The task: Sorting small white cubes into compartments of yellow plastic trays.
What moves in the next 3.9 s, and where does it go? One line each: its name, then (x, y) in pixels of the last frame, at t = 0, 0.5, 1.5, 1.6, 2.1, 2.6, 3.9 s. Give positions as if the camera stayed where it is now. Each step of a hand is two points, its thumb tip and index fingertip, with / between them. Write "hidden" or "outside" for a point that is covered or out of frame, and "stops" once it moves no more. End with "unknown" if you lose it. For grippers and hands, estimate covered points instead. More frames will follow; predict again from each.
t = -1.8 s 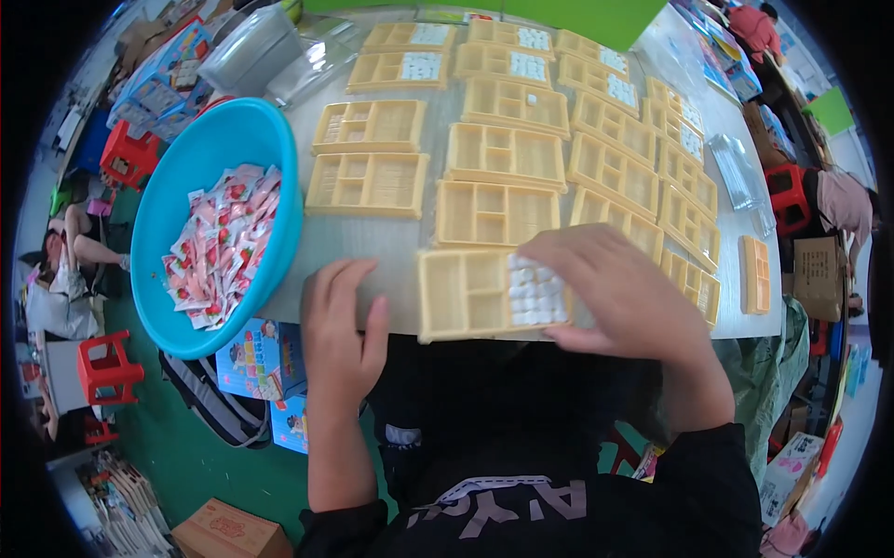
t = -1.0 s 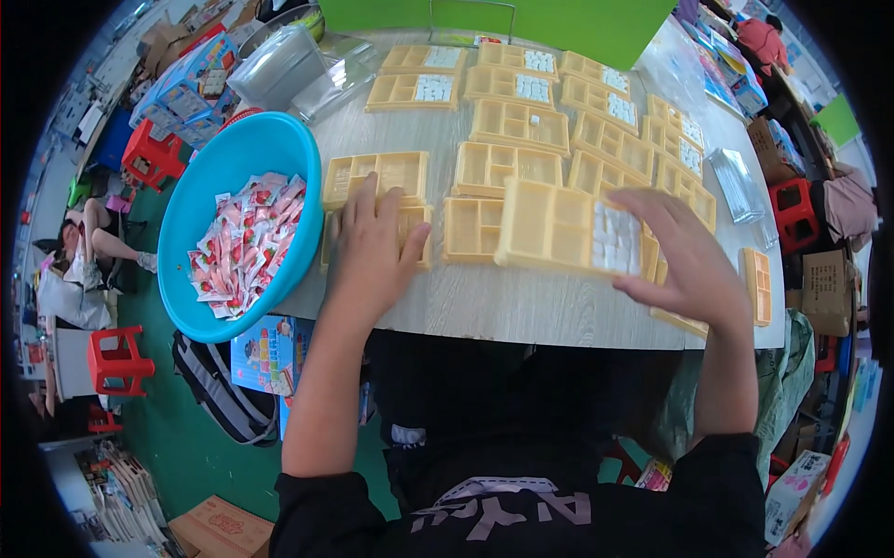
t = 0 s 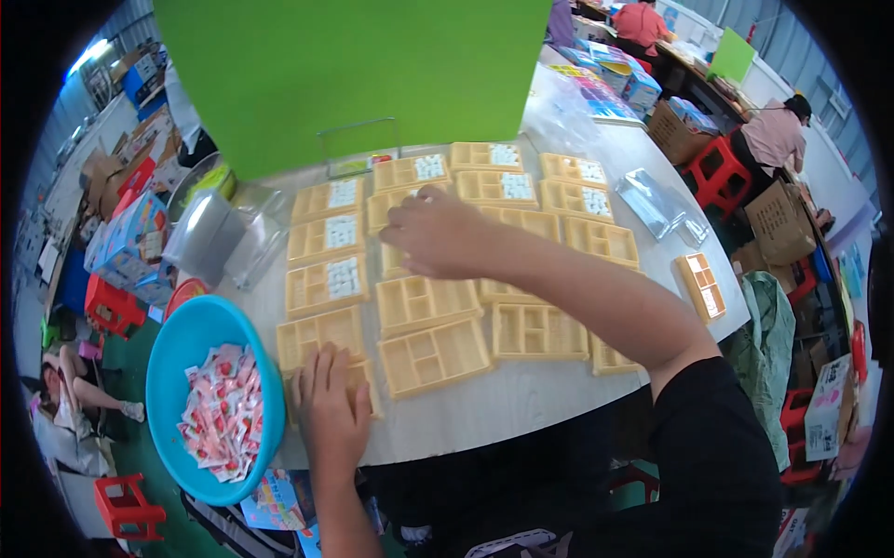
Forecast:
handful of white cubes: hidden hidden hidden hidden (560, 71) (474, 175) (448, 214)
left hand: (363, 387)/(344, 354) (360, 398)/(325, 364) (352, 406)/(314, 384) (354, 404)/(315, 384) (357, 402)/(322, 379) (371, 401)/(337, 366) (370, 388)/(341, 361)
right hand: (406, 263)/(391, 237) (556, 109)/(539, 105) (502, 94)/(502, 81) (510, 99)/(509, 86) (545, 56)/(550, 58) (463, 149)/(458, 159) (432, 169)/(433, 186)

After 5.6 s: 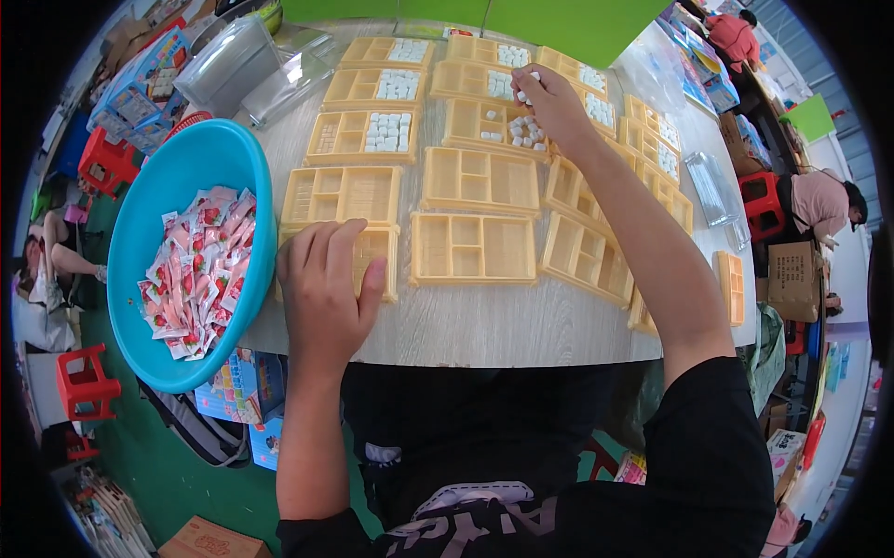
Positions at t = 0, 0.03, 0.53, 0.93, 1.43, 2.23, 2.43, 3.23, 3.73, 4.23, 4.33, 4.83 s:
left hand: (377, 258)/(360, 227) (377, 258)/(360, 227) (376, 256)/(359, 225) (375, 258)/(358, 224) (369, 260)/(341, 214) (367, 261)/(342, 217) (369, 263)/(344, 220) (369, 283)/(357, 244) (344, 297)/(329, 271) (354, 291)/(339, 262) (351, 290)/(342, 259) (517, 177)/(501, 148)
right hand: (513, 69)/(509, 85) (511, 71)/(509, 86) (502, 103)/(515, 104) (511, 118)/(532, 119) (505, 111)/(535, 119) (499, 94)/(519, 110) (498, 89)/(520, 110) (617, 117)/(630, 135) (634, 52)/(640, 68) (646, 33)/(641, 30) (654, 46)/(650, 44) (520, 138)/(517, 124)

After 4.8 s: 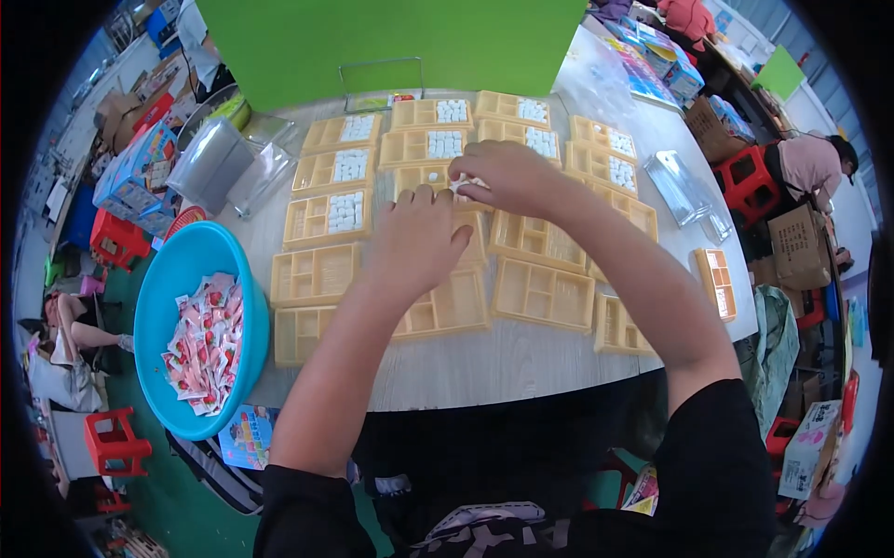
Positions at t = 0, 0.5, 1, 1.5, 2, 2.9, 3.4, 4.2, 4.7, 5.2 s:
yellow compartment tray: (439, 184) (439, 184) (437, 193) (436, 193) (427, 193) (441, 206) stops
small white cube: (433, 176) hidden hidden hidden hidden hidden hidden hidden (441, 188) (452, 159)
left hand: (463, 232)/(445, 207) (458, 222)/(445, 186) (464, 221)/(448, 187) (463, 216)/(449, 185) (414, 202)/(407, 187) (426, 201)/(413, 191) (435, 211)/(423, 207) (434, 212)/(436, 214) (436, 188)/(429, 190) (455, 166)/(449, 153)
right hand: (463, 192)/(458, 180) (477, 190)/(471, 185) (482, 183)/(476, 177) (481, 183)/(474, 176) (444, 186)/(440, 180) (454, 168)/(465, 166) (457, 188)/(458, 180) (480, 178)/(482, 176) (484, 178)/(481, 170) (456, 160)/(453, 146)

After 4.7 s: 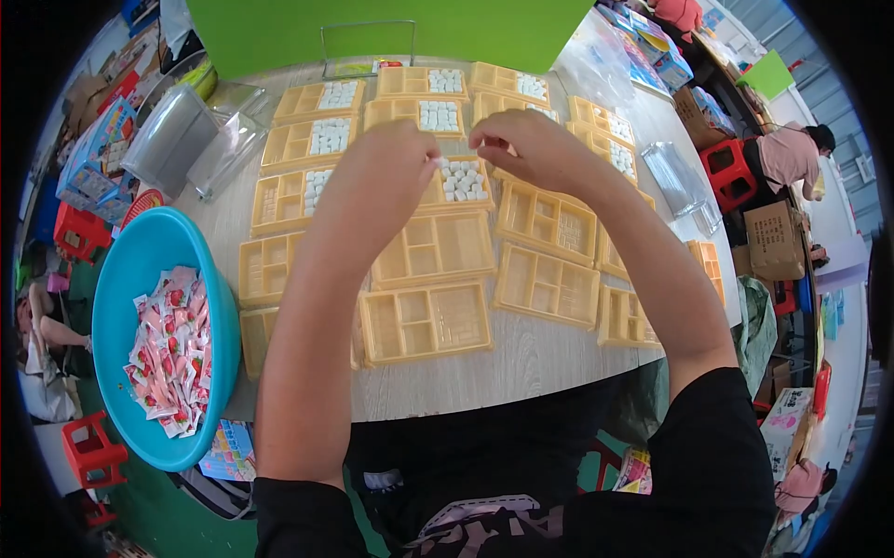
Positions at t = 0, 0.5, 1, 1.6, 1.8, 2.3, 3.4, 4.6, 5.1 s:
small white cube: (441, 162) (461, 129) (478, 185) (475, 191) (477, 191) hidden hidden hidden hidden
left hand: (435, 162)/(425, 164) (466, 138)/(458, 123) (420, 204)/(427, 176) (404, 213)/(414, 188) (405, 213)/(413, 187) (457, 167)/(467, 152) (450, 191)/(455, 173) (448, 198)/(449, 177) (338, 386)/(345, 372)
right hand: (484, 153)/(480, 144) (467, 131)/(461, 115) (488, 188)/(483, 182) (487, 192)/(485, 184) (487, 187)/(485, 178) (548, 172)/(548, 164) (477, 172)/(473, 166) (489, 168)/(486, 168) (483, 172)/(481, 176)

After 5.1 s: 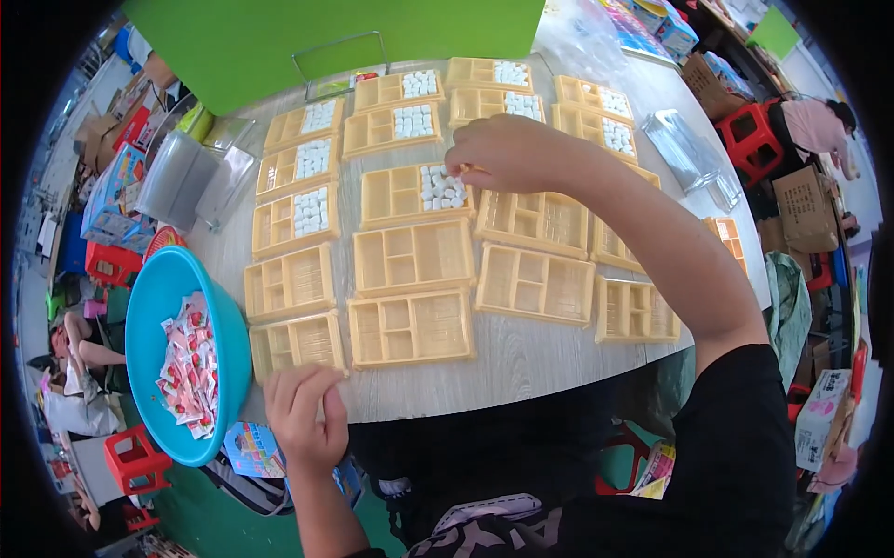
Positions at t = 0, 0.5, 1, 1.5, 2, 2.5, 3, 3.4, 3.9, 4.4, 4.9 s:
left hand: (336, 387)/(339, 375) (366, 390)/(372, 383) (378, 385)/(382, 372) (376, 385)/(379, 372) (375, 384)/(379, 371) (376, 386)/(380, 373) (372, 382)/(368, 361) (371, 387)/(361, 370) (379, 410)/(376, 408) (378, 405)/(380, 402) (374, 419)/(373, 407)
right hand: (469, 172)/(470, 175) (455, 174)/(462, 173) (454, 179)/(457, 173) (444, 186)/(446, 182) (443, 182)/(450, 179) (472, 178)/(478, 172) (497, 141)/(502, 134) (583, 35)/(580, 37) outside (524, 1)/outside outside

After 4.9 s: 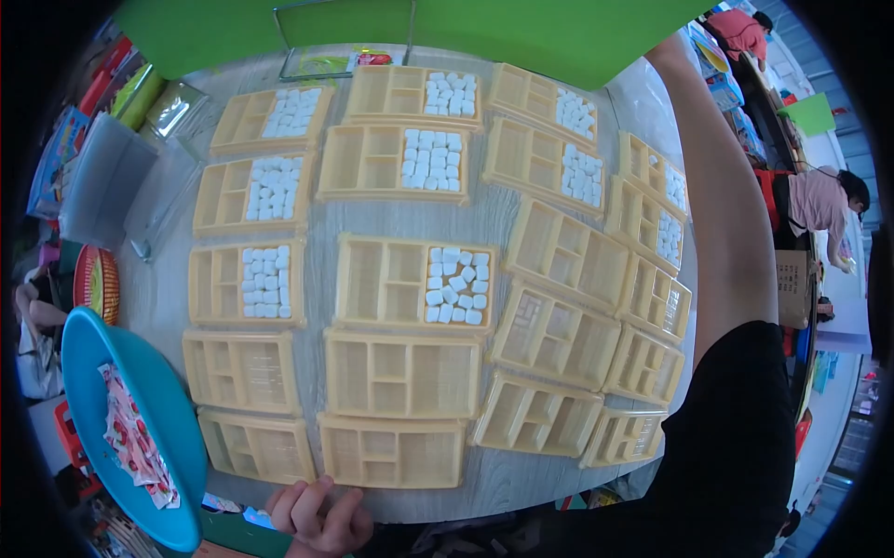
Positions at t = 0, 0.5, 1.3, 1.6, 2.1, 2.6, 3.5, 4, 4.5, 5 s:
handful of white cubes: hidden (717, 176) (609, 223) (611, 235) (609, 234) (608, 240) stops
left hand: (340, 501)/(340, 493) (349, 479)/(341, 461) (331, 462)/(314, 443) (335, 462)/(321, 444) (331, 460)/(319, 444) (331, 460)/(320, 447) (331, 465)/(324, 449) (328, 464)/(320, 449) (331, 463)/(320, 448) (337, 466)/(319, 443)
right hand: (605, 4)/outside (717, 132)/(702, 138) (622, 168)/(606, 179) (630, 167)/(616, 192) (623, 168)/(614, 185) (625, 172)/(608, 179) (624, 196)/(608, 200) (615, 240)/(624, 222) (615, 250)/(630, 230) (641, 240)/(651, 226)

